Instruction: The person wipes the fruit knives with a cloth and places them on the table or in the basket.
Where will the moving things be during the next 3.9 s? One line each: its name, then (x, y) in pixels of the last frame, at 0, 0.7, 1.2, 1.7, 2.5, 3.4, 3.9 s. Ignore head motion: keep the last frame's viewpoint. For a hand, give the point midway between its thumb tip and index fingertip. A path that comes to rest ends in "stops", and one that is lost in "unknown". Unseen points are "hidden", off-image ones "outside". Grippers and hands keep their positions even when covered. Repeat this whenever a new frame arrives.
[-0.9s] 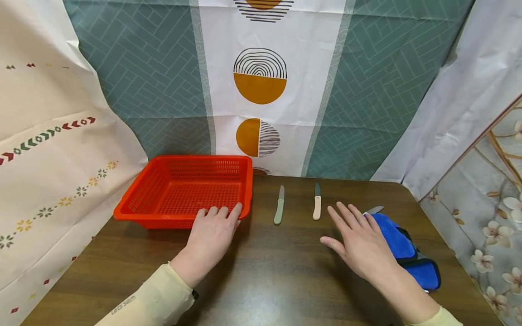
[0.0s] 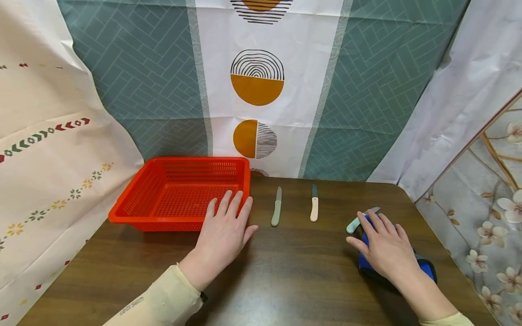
pale green fruit knife: (277, 206) (277, 206) (277, 206) (277, 206) (277, 206) (286, 190) (283, 192)
blue cloth: (395, 257) (384, 257) (381, 257) (381, 257) (382, 259) (385, 261) (384, 265)
left hand: (251, 213) (269, 212) (281, 214) (285, 212) (282, 209) (280, 209) (274, 211)
right hand: (350, 227) (364, 226) (371, 222) (373, 227) (373, 231) (365, 230) (363, 237)

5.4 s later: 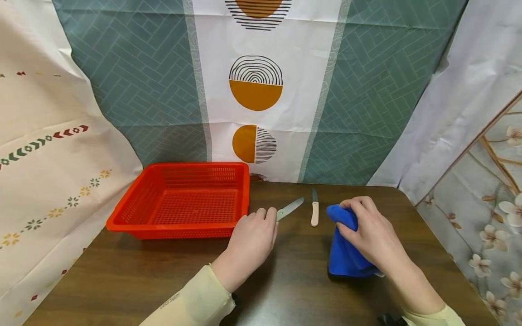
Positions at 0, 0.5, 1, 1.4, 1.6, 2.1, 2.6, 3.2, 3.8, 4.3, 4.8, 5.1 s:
pale green fruit knife: (282, 213) (275, 216) (271, 214) stops
blue cloth: (347, 246) (327, 237) (310, 235) (299, 235) (296, 235) (294, 233) (294, 234) (296, 233) (302, 228) (306, 226) (312, 222) (312, 221)
left hand: (272, 223) (261, 228) (258, 226) (256, 225) stops
right hand: (337, 216) (317, 212) (298, 209) (286, 209) (282, 210) (278, 211) (278, 212) (281, 210) (289, 205) (294, 201) (304, 196) (305, 195)

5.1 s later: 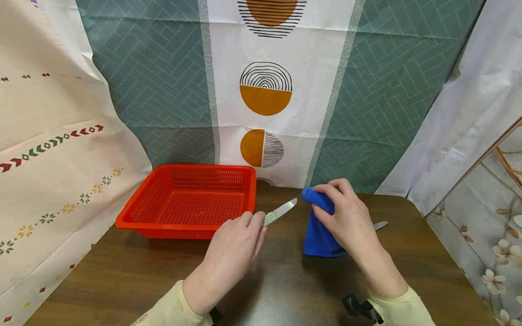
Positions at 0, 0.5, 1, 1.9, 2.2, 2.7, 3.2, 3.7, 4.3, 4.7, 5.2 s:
blue cloth: (319, 226) (305, 234) (300, 240) (302, 241) (303, 239) (307, 235) (313, 232) (319, 230) (306, 234) (298, 242) (300, 243)
right hand: (312, 199) (294, 211) (286, 218) (287, 218) (289, 216) (295, 212) (302, 206) (311, 202) (296, 210) (285, 219) (286, 219)

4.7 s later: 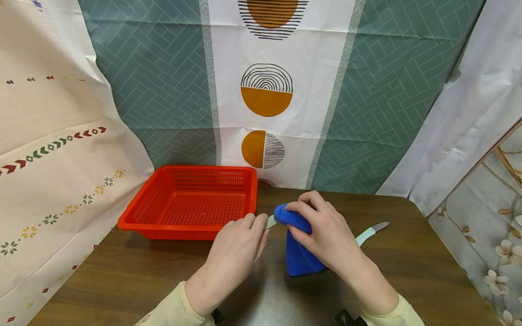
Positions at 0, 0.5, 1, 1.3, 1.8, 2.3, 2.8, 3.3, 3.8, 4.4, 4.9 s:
blue cloth: (299, 243) (301, 243) (306, 237) (310, 234) (316, 232) (319, 230) (318, 226) (318, 226) (317, 225) (314, 228) (302, 238)
left hand: (263, 229) (263, 229) (263, 229) (263, 229) (263, 231) (261, 230) (254, 227) (250, 228) (257, 225) (258, 229) (261, 230)
right hand: (286, 219) (287, 219) (294, 213) (299, 210) (306, 206) (312, 201) (314, 199) (313, 198) (313, 198) (308, 201) (291, 215)

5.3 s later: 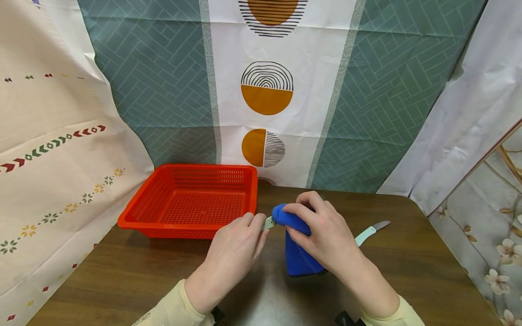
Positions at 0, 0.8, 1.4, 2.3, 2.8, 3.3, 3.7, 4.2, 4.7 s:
blue cloth: (299, 243) (301, 243) (306, 238) (315, 232) (321, 230) (302, 241) (299, 246) (300, 245) (304, 241)
right hand: (284, 220) (286, 220) (293, 214) (305, 206) (312, 202) (289, 218) (284, 224) (285, 222) (290, 218)

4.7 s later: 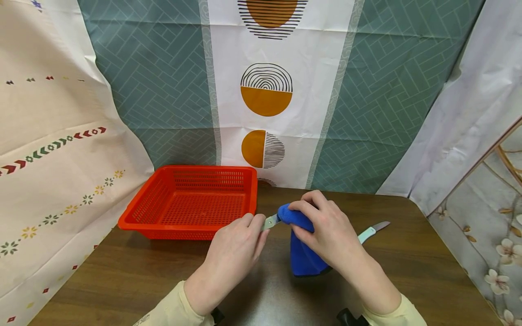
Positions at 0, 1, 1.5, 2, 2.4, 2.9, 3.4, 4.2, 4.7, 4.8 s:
pale green fruit knife: (272, 221) (272, 220) (274, 221) (262, 213) (241, 201) (225, 195) (219, 202) (214, 208) (192, 204) hidden
blue cloth: (303, 242) (312, 235) (317, 235) (325, 239) (324, 243) (330, 251) (334, 260) (345, 266) stops
left hand: (262, 230) (262, 229) (262, 232) (250, 225) (230, 214) (213, 205) (212, 204) (203, 220) (181, 219) unknown
right hand: (289, 219) (300, 211) (305, 209) (310, 213) (310, 218) (314, 225) (319, 233) (331, 239) stops

